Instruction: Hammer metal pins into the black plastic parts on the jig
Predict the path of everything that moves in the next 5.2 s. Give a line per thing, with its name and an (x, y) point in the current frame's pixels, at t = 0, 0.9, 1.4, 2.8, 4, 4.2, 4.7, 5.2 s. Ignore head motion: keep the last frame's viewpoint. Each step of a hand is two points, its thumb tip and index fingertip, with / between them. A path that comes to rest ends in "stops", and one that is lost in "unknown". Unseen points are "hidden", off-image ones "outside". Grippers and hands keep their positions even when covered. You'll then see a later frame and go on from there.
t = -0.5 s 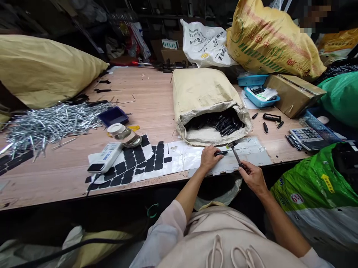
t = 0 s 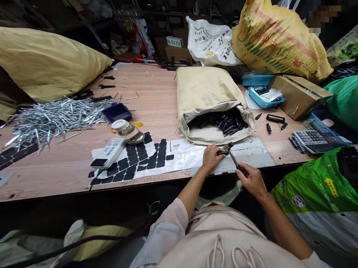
small metal hammer: (235, 162) (243, 149) (242, 148) (238, 159) (246, 147) stops
black plastic part: (223, 153) (225, 169) hidden hidden hidden hidden hidden hidden
left hand: (224, 155)/(223, 153) (227, 170)/(225, 166) (217, 147)/(216, 143) (222, 153)/(222, 151) (222, 154)/(221, 152) (223, 154)/(221, 153) (223, 189)/(224, 182) (230, 132)/(225, 130)
right hand: (237, 170)/(236, 164) (241, 150)/(240, 147) (241, 150)/(240, 147) (239, 166)/(238, 160) (244, 149)/(243, 146) stops

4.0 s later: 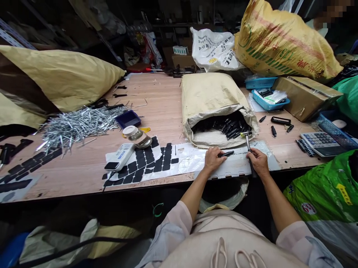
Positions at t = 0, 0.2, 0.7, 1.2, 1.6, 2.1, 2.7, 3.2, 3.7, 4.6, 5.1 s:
small metal hammer: (249, 150) (248, 150) (248, 151) (248, 150) (247, 150) (248, 149) (243, 160) (237, 163) (247, 150) (245, 151) (244, 150)
black plastic part: hidden hidden hidden hidden (225, 135) (227, 153) (226, 153) (225, 153) (225, 154) hidden hidden
left hand: (225, 157)/(224, 155) (226, 157)/(224, 156) (227, 193)/(227, 186) (233, 135)/(228, 134) (228, 137)/(226, 134) (227, 155)/(227, 151) (227, 155)/(227, 152) (227, 155)/(227, 152) (226, 156)/(226, 153) (223, 155)/(224, 152) (214, 125)/(211, 123)
right hand: (247, 152)/(247, 149) (246, 152)/(246, 149) (246, 152)/(246, 149) (246, 152)/(246, 149) (246, 152)/(246, 149) (247, 155)/(247, 150) (244, 169)/(243, 163) (239, 171)/(238, 165) (245, 152)/(246, 149) (244, 154)/(243, 151) (244, 153)/(243, 151)

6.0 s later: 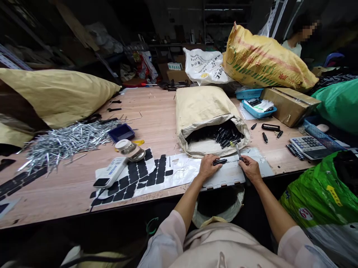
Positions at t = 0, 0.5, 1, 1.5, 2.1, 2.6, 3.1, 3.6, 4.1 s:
small metal hammer: (240, 156) (236, 169) (232, 171) (239, 153) (240, 154) (239, 153) (239, 151) (240, 153) (240, 163)
black plastic part: (220, 162) (220, 161) (218, 161) (219, 161) (220, 203) hidden hidden hidden hidden
left hand: (221, 164)/(220, 160) (220, 164)/(220, 161) (220, 164)/(220, 161) (220, 163)/(219, 161) (220, 206)/(221, 201) (213, 150)/(214, 148) (215, 138)/(214, 136) (224, 161)/(224, 155) (222, 161)/(221, 158)
right hand: (239, 161)/(239, 157) (237, 179)/(236, 172) (234, 180)/(232, 173) (238, 155)/(238, 153) (239, 155)/(238, 152) (238, 155)/(237, 153) (238, 154)/(237, 152) (239, 154)/(237, 152) (240, 169)/(239, 164)

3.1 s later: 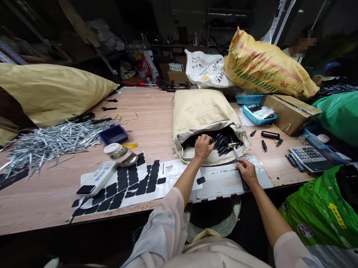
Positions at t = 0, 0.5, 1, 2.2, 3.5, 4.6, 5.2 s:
small metal hammer: (238, 160) (238, 162) (238, 173) (243, 166) stops
left hand: (213, 144)/(212, 142) (222, 170)/(221, 163) (219, 170)/(218, 166) (218, 170)/(217, 167) (208, 179)/(209, 180) stops
right hand: (237, 163)/(236, 161) (237, 163)/(236, 161) (238, 180)/(237, 174) (241, 168)/(240, 164) stops

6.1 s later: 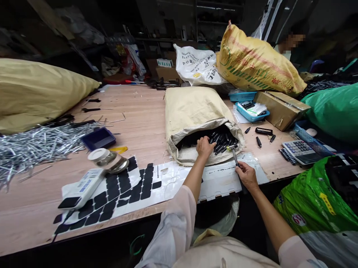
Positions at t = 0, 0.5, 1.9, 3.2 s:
small metal hammer: (237, 162) (236, 163) (231, 176) (232, 162)
black plastic part: hidden (210, 142) (214, 169) (213, 173)
left hand: (215, 143)/(210, 140) (211, 145)/(209, 145) (215, 171)/(215, 167) (214, 176)/(214, 173)
right hand: (236, 167)/(235, 163) (236, 167)/(235, 163) (232, 185)/(231, 177) (231, 166)/(230, 162)

